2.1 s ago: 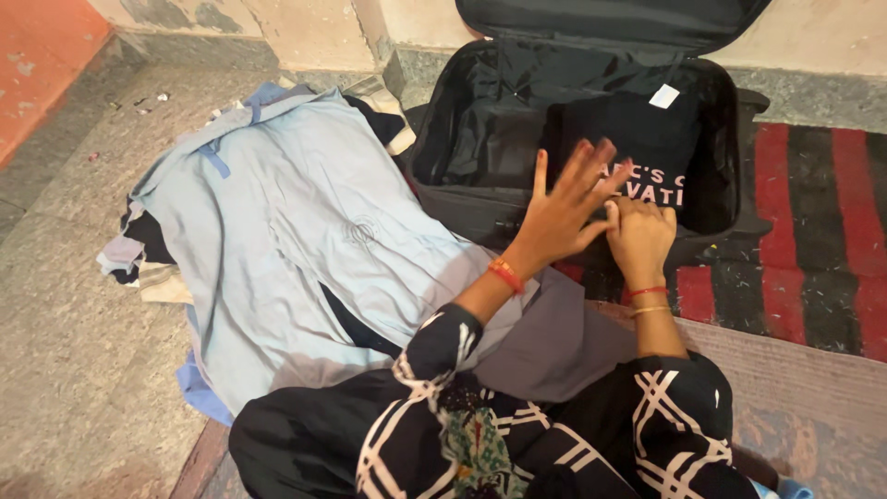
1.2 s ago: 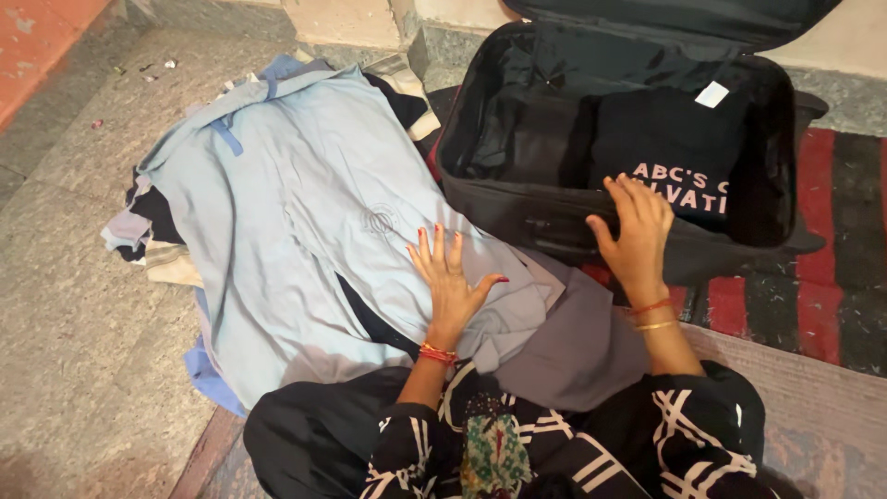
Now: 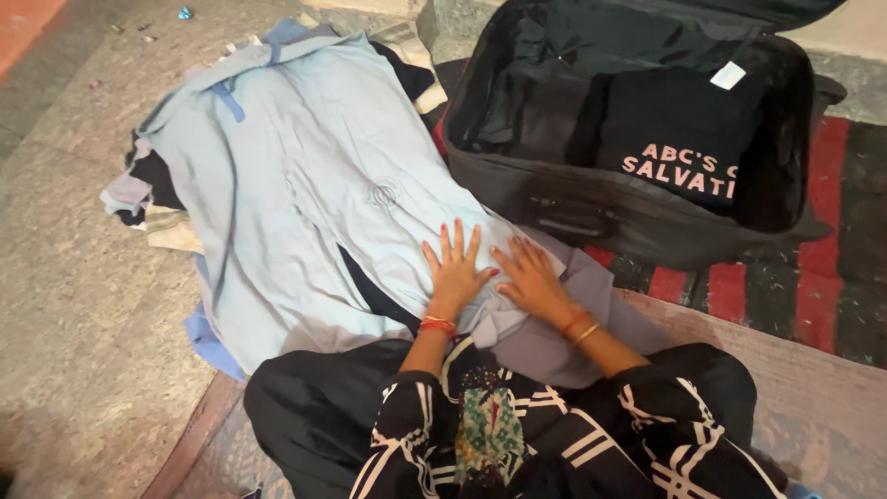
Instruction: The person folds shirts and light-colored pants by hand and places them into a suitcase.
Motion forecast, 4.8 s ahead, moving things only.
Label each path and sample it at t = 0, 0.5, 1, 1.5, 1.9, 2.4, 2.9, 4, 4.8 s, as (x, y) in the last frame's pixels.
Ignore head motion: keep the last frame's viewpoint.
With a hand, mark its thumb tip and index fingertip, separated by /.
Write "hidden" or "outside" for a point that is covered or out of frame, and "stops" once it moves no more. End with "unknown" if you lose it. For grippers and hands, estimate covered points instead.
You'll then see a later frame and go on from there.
light blue drawstring pants: (326, 208) (326, 208) (326, 208) (330, 203) (332, 203) (329, 202) (324, 196) (333, 186) (371, 221)
left hand: (499, 265)/(476, 217) (494, 268)/(476, 225) (494, 284)/(484, 247) (502, 294)/(502, 273) (528, 324)/(534, 272) (511, 304)/(506, 284) (520, 280)/(515, 259) (417, 248)/(406, 224) (452, 262)/(446, 223)
right hand: (497, 287)/(494, 248) (498, 288)/(493, 253) (503, 278)/(507, 238) (523, 262)/(520, 259) (547, 258)/(550, 243) (546, 244)/(544, 243) (529, 274)/(519, 258) (538, 293)/(534, 249) (619, 313)/(614, 278)

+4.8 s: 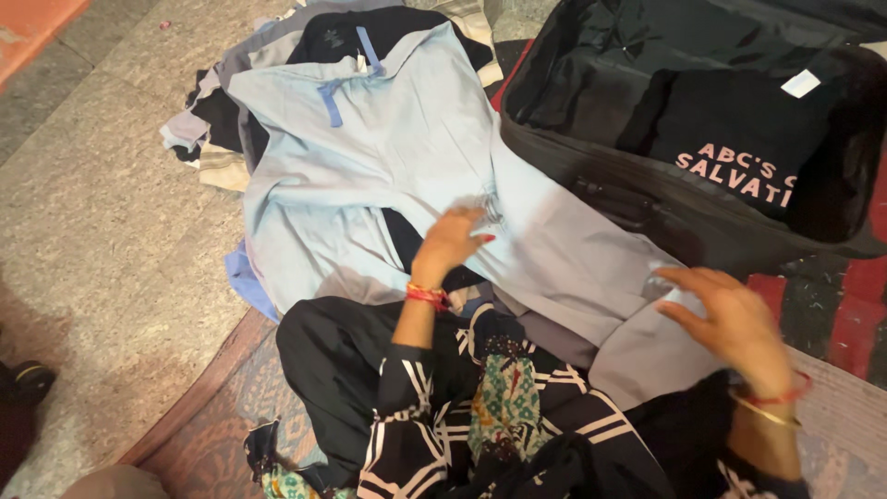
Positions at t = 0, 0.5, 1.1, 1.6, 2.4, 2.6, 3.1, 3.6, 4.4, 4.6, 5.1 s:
light blue drawstring pants: (416, 191) (412, 191) (425, 199) (428, 211) (438, 208) (441, 202) (461, 229) (466, 250) (532, 230) (528, 227) (553, 221)
left hand: (491, 241)/(489, 203) (430, 262)/(443, 196) (464, 231)/(472, 223) (436, 169)/(435, 148) (388, 118)/(379, 115) (412, 99)/(417, 81) (494, 259)/(530, 245) (532, 325)/(553, 317) (429, 240)/(442, 222) (411, 224)/(413, 213) (405, 224)/(415, 216)
right hand: (658, 308)/(657, 273) (512, 273)/(504, 231) (522, 259)/(532, 218) (518, 270)/(508, 234) (515, 274)/(504, 234) (515, 274)/(504, 234) (527, 253)/(540, 205) (518, 263)/(528, 211) (690, 197)/(702, 161) (682, 189)/(692, 160) (758, 181)/(772, 163)

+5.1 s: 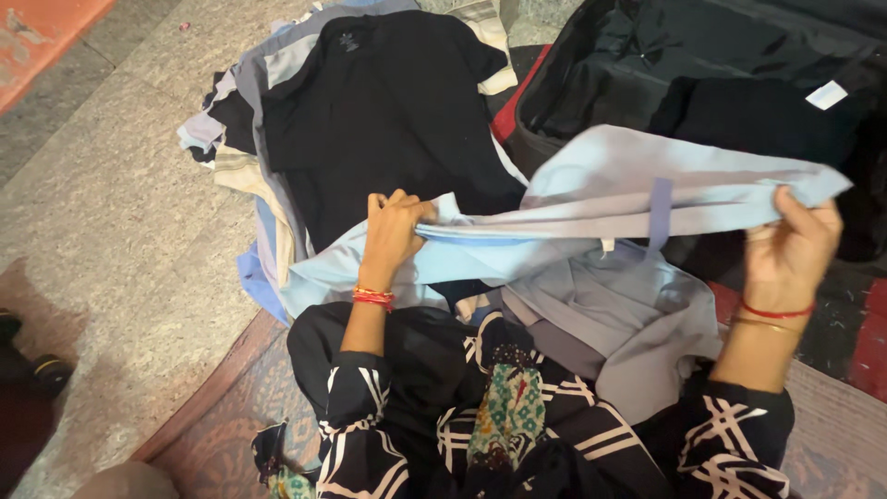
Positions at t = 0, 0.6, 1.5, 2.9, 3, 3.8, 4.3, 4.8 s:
light blue drawstring pants: (568, 229) (576, 182) (573, 135) (587, 162) (584, 160) (576, 166) (571, 141) (550, 232)
left hand: (419, 226)/(430, 219) (402, 133)/(402, 42) (477, 167)/(464, 133) (428, 207)/(410, 203) (435, 212)/(416, 204) (457, 222)/(453, 205) (472, 169)/(472, 160) (433, 262)/(451, 262)
right hand: (782, 194)/(797, 177) (875, 119)/(881, 98) (622, 178)/(623, 157) (563, 235)/(558, 226) (537, 233)/(536, 207) (610, 185)/(620, 144) (609, 170)/(598, 142) (622, 287)/(602, 274)

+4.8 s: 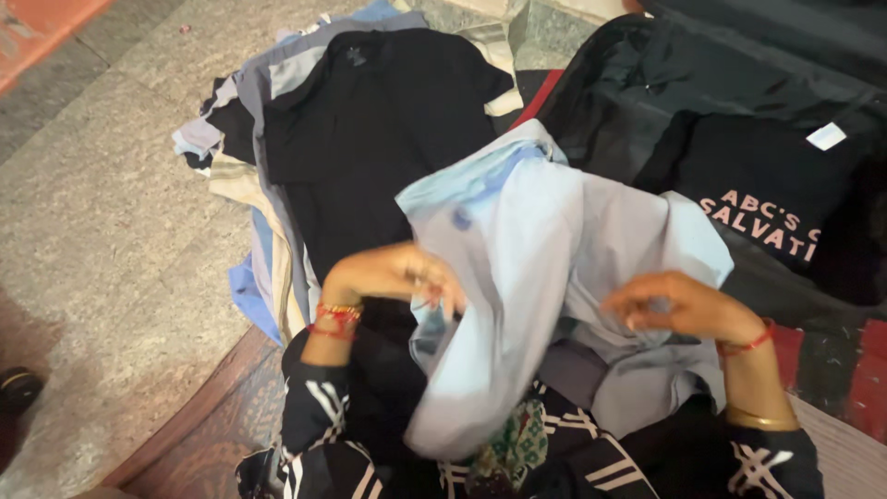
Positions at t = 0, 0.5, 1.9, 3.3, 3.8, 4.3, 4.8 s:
light blue drawstring pants: (554, 263) (550, 257) (455, 147) (483, 179) (471, 177) (470, 163) (469, 162)
left hand: (434, 293)/(452, 292) (447, 210)/(429, 186) (424, 195)/(402, 158) (437, 232)/(419, 210) (447, 246)/(421, 209) (441, 238)/(422, 213) (382, 226)/(358, 212)
right hand: (626, 321)/(606, 306) (674, 189)/(679, 187) (551, 156)/(543, 137) (655, 236)/(665, 221) (639, 166)/(636, 147) (651, 182)/(641, 167) (487, 318)/(479, 276)

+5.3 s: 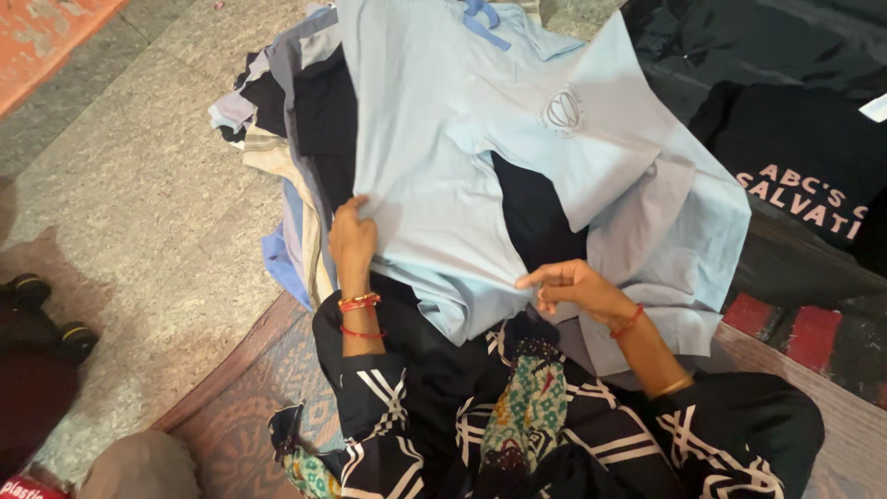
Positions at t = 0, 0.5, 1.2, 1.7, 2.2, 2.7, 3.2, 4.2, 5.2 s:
light blue drawstring pants: (492, 143) (491, 145) (488, 159) (495, 160) (499, 168) (506, 165) (504, 164) (496, 171) (496, 169)
left hand: (362, 222)/(360, 195) (470, 225)/(445, 172) (502, 224)/(487, 189) (502, 224)/(488, 188) (501, 223)/(494, 181) (504, 224)/(501, 186) (498, 178)/(494, 177) (540, 69)/(532, 64) (539, 51)/(542, 5)
right hand: (540, 297)/(521, 287) (577, 254)/(566, 235) (566, 258)/(554, 220) (681, 209)/(710, 185) (697, 216)/(711, 209) (727, 202)/(734, 198) (707, 173)/(728, 164) (636, 190)/(652, 161) (636, 188)/(652, 159)

